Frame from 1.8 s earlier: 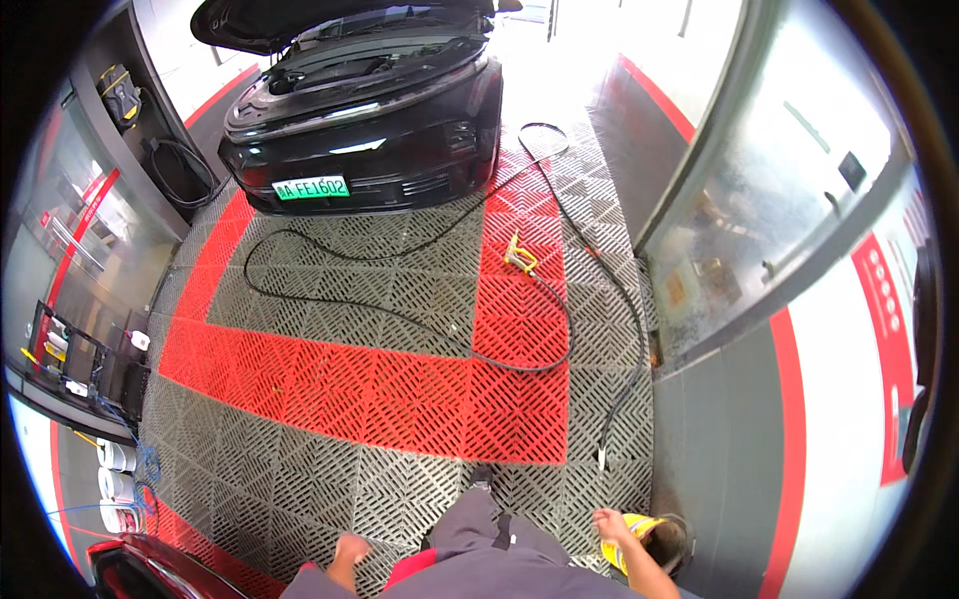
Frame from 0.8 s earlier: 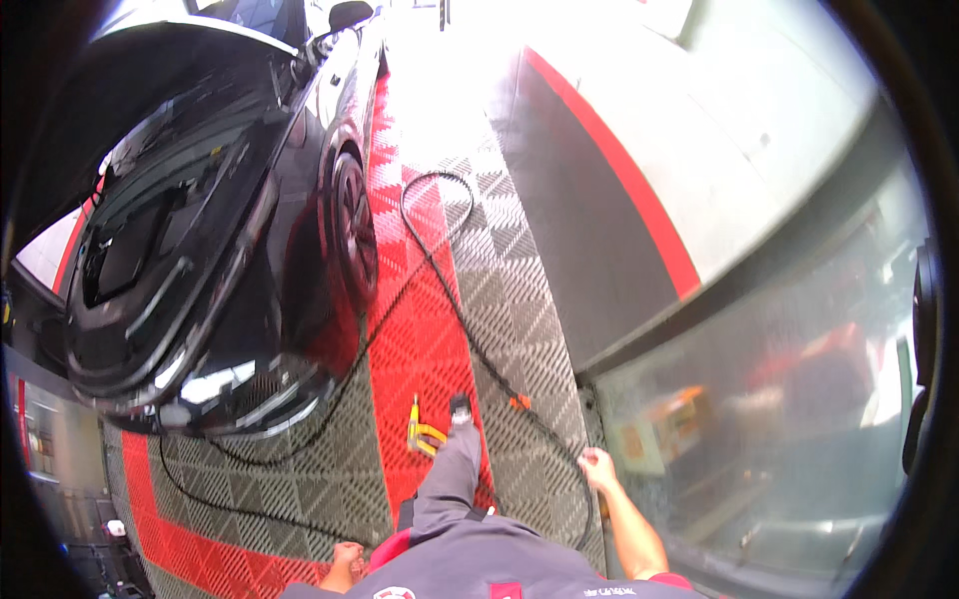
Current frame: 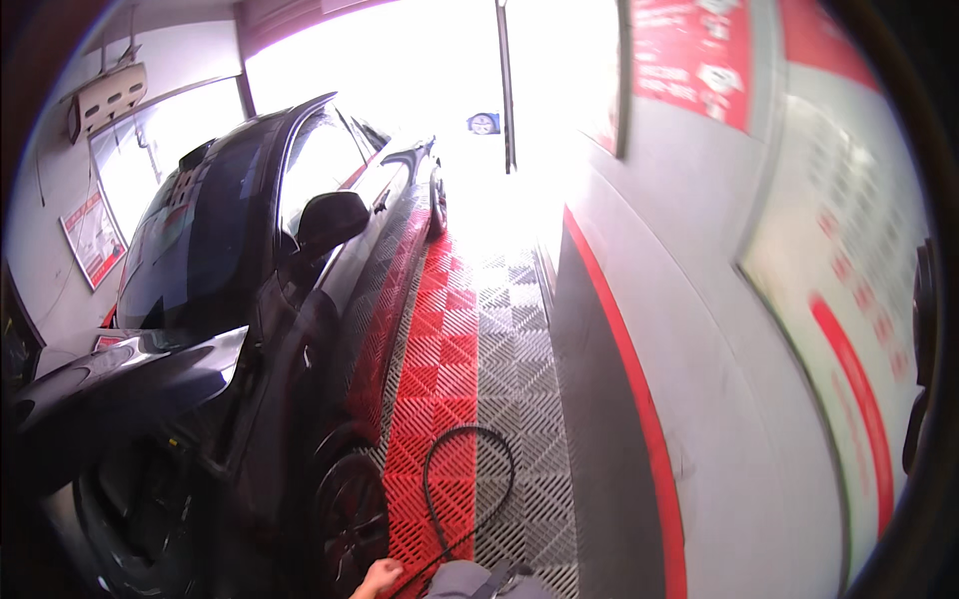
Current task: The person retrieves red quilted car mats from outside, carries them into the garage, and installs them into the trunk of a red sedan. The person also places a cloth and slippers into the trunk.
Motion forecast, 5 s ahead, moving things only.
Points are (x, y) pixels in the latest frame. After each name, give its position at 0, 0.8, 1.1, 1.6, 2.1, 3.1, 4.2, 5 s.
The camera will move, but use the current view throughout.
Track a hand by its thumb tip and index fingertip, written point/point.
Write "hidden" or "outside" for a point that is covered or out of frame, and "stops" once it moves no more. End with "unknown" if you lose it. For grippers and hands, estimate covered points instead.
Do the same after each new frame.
left hand: (401, 568)/(401, 568) (439, 282)/(439, 284) (439, 264)/(436, 266) (440, 237)/(441, 237) (464, 165)/(463, 168) (461, 134)/(459, 137) (466, 127)/(463, 130) (486, 123)/(485, 124)
right hand: outside (556, 359)/(555, 361) (552, 299)/(553, 303) (534, 209)/(533, 211) (526, 194)/(531, 199) (508, 153)/(510, 155) (491, 133)/(491, 133) (518, 119)/(518, 120)

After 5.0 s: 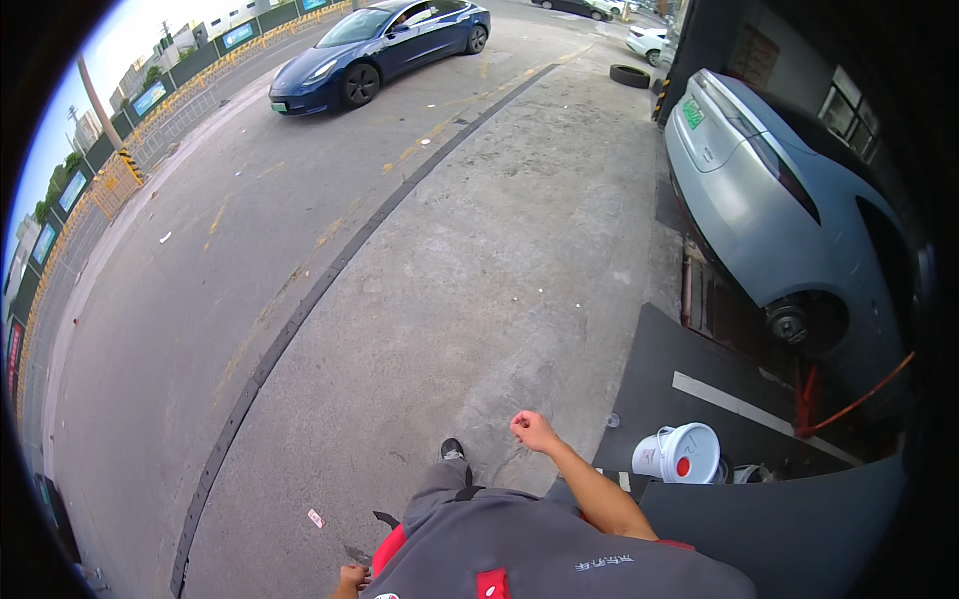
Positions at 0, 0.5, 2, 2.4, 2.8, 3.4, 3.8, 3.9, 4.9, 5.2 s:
left hand: (362, 557)/(363, 558) (400, 221)/(399, 223) (493, 88)/(493, 91) (505, 77)/(504, 79) (548, 51)/(548, 52) (546, 56)/(544, 58) (568, 40)/(568, 42) (574, 39)/(574, 40) (582, 31)/(582, 31) (589, 34)/(589, 35)
right hand: (516, 426)/(517, 428) (569, 425)/(566, 425) (589, 104)/(588, 104) (595, 96)/(595, 96) (592, 93)/(591, 93) (612, 68)/(612, 69) (606, 66)/(605, 66) (605, 66)/(605, 66) (609, 51)/(609, 52) (617, 48)/(616, 48)

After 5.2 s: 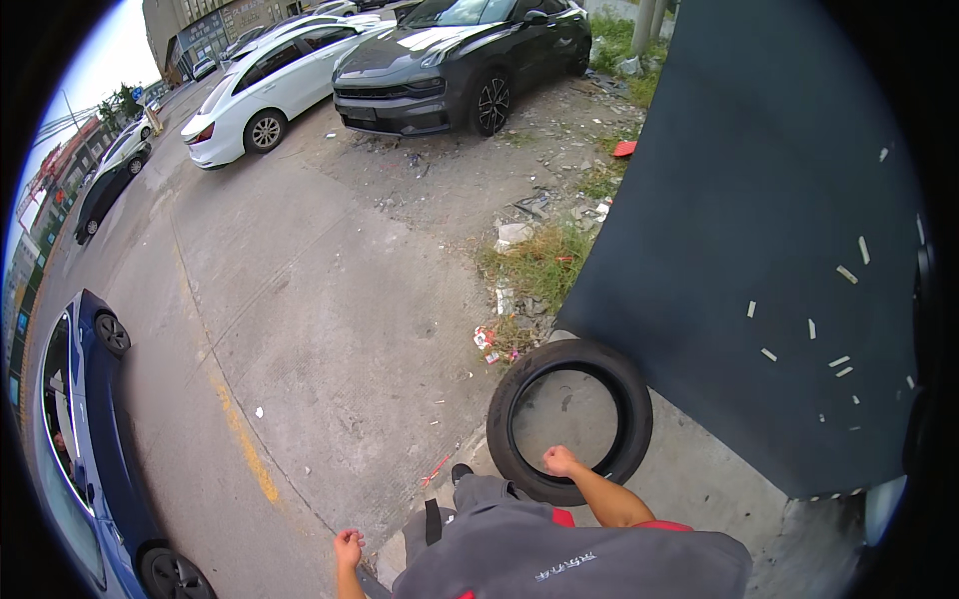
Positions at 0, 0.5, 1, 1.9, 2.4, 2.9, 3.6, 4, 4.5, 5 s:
red quilted trunk mat: (623, 148) (623, 148) (623, 148) (623, 148) (623, 148) (623, 148) (674, 164) (693, 139) (685, 58) (646, 61)
left hand: (355, 536)/(357, 534) (324, 415)/(327, 417) (338, 238)/(340, 239) (446, 142)/(445, 145) (549, 114)/(549, 116) (591, 118)/(590, 121) (649, 164)/(651, 164) (675, 131)/(675, 132) (683, 35)/(685, 35) (653, 24)/(656, 23)
right hand: (545, 458)/(545, 462) (479, 380)/(477, 383) (456, 330)/(452, 332) (527, 188)/(526, 188) (559, 175)/(559, 177) (622, 142)/(623, 143) (609, 121)/(605, 124) (604, 120)/(601, 123) (568, 131)/(567, 134) (529, 120)/(534, 123)

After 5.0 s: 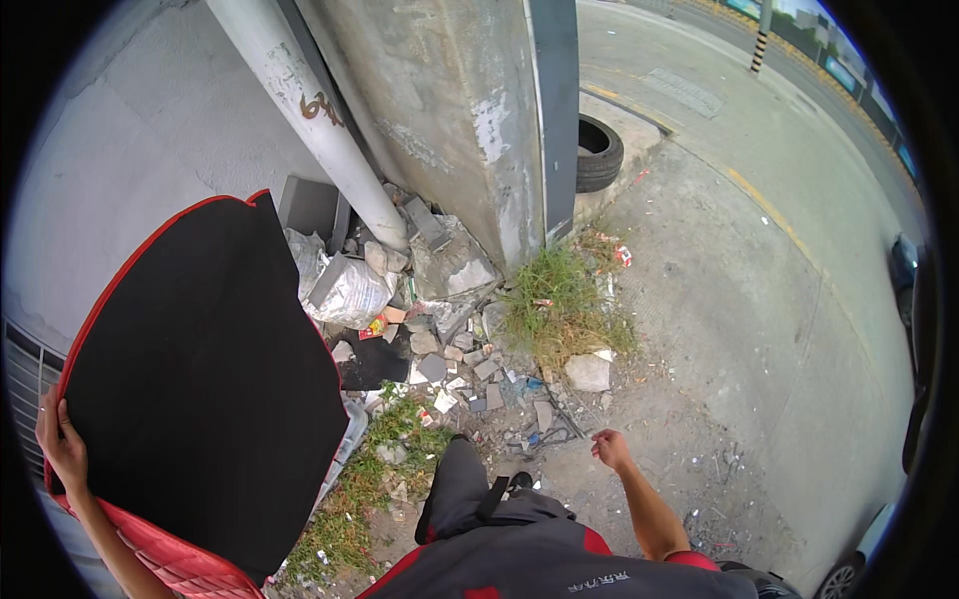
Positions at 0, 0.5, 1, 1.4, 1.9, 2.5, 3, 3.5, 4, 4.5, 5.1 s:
red quilted trunk mat: (202, 389) (596, 272) (780, 191) (765, 115) (716, 51) (644, 9) outside outside outside outside outside
left hand: (58, 409)/(53, 390) (608, 180)/(590, 175) (772, 141)/(775, 133) (692, 138)/(688, 129) (642, 132)/(640, 135) (604, 65)/(603, 67) (562, 67)/(562, 70) (497, 34)/(496, 35) (473, 40)/(473, 39) (416, 25)/(415, 25) (403, 36)/(404, 36)
right hand: (602, 443)/(590, 439) (728, 314)/(723, 300) (802, 209)/(812, 208) (780, 141)/(787, 144) (753, 75)/(756, 75) (680, 25)/(683, 25) outside outside outside outside outside

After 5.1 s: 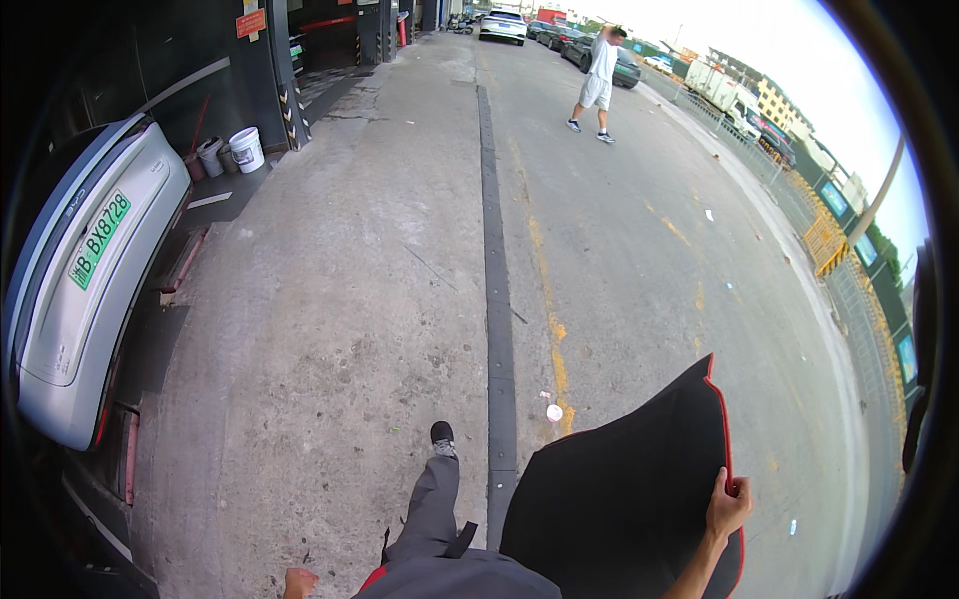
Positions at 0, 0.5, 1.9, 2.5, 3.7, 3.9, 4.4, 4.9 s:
red quilted trunk mat: (629, 502) (593, 219) (481, 70) (434, 55) (307, 43) (295, 45) (252, 59) (219, 75)
left hand: (316, 575)/(318, 578) (362, 264)/(358, 266) (403, 104)/(401, 105) (388, 120)/(389, 121) (309, 86)/(309, 86) (299, 90)/(300, 90) (249, 95)/(249, 95) (229, 109)/(229, 109)
right hand: (729, 473)/(732, 490) (639, 202)/(650, 216) (501, 55)/(505, 55) (447, 42)/(450, 42) (314, 37)/(316, 35) (303, 38)/(305, 36) (262, 53)/(264, 51) (227, 66)/(229, 64)

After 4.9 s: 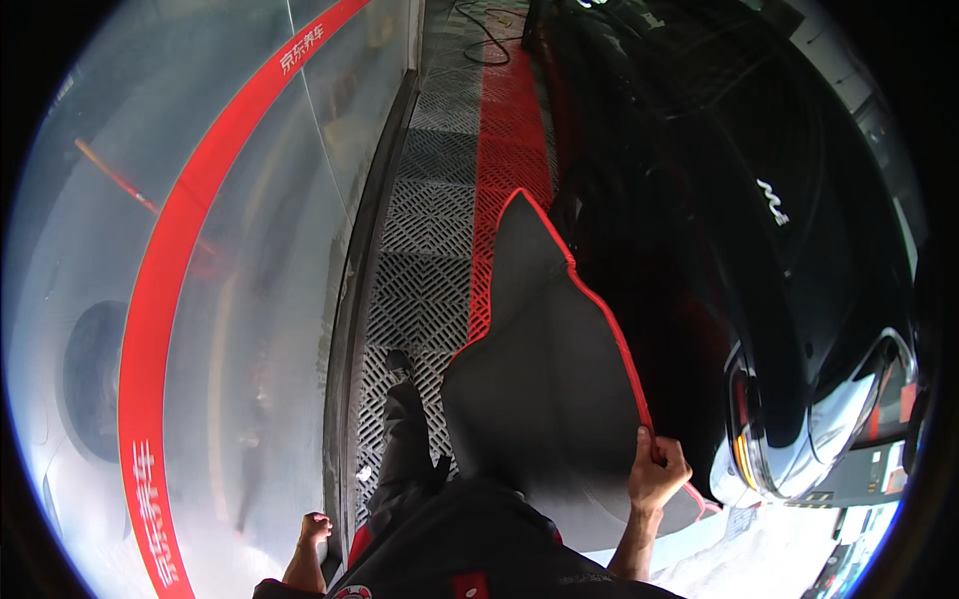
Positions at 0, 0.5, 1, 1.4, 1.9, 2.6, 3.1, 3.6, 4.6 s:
red quilted trunk mat: (547, 397) (521, 144) (494, 44) (493, 15) outside outside outside outside outside
left hand: (326, 519)/(330, 518) (349, 223)/(353, 224) (361, 160)/(362, 162) (389, 106)/(389, 109) (444, 25)/(445, 28) (440, 20)/(439, 19) outside outside outside
right hand: (643, 433)/(651, 448) (574, 155)/(580, 160) (509, 46)/(515, 44) (508, 14)/(510, 12) outside outside outside outside outside

